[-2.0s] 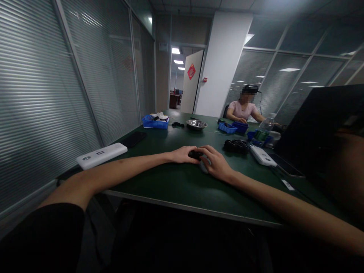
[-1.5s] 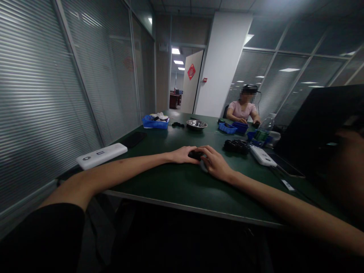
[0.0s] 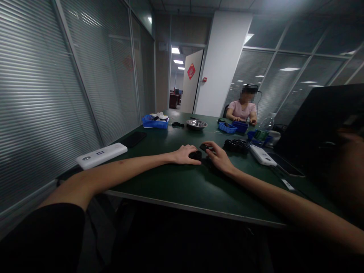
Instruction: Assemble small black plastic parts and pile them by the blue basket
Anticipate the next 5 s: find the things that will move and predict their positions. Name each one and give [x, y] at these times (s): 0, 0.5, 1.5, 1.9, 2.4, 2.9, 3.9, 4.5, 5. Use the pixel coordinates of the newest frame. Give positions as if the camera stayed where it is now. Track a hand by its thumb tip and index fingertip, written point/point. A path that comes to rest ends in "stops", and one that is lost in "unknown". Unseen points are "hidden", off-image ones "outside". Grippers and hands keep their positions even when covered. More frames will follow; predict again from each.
right hand: [207, 150]/[203, 144] [209, 148]/[206, 144] [208, 149]/[206, 145] [208, 149]/[205, 145] [208, 149]/[205, 145] [208, 149]/[205, 145] [203, 156]/[194, 150] [202, 158]/[193, 151] [202, 160]/[194, 153]

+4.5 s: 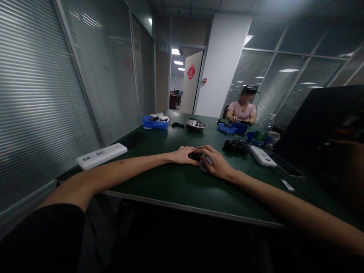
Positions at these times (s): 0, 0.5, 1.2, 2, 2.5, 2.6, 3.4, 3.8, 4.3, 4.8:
black plastic part: [195, 155] [194, 156] [194, 155] [195, 154] [195, 155] [194, 155] [193, 151] [171, 135] [161, 131] [158, 132]
left hand: [200, 165]/[200, 155] [200, 164]/[199, 156] [199, 164]/[198, 155] [199, 165]/[199, 155] [198, 165]/[199, 154] [198, 165]/[200, 155] [197, 159]/[198, 152] [173, 140]/[170, 129] [163, 136]/[161, 127] [160, 137]/[158, 127]

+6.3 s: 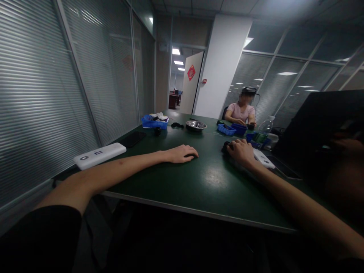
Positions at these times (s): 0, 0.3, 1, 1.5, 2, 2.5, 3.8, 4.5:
black plastic part: [227, 146] [227, 147] [194, 155] stops
left hand: [193, 159]/[199, 158] [193, 158]/[199, 158] [198, 165]/[200, 157] stops
right hand: [228, 146]/[232, 148] [224, 147]/[227, 148] [200, 161]/[197, 158] [200, 158]/[200, 153] [201, 159]/[199, 154] [202, 159]/[197, 153] [207, 157]/[197, 150] [200, 161]/[199, 154]

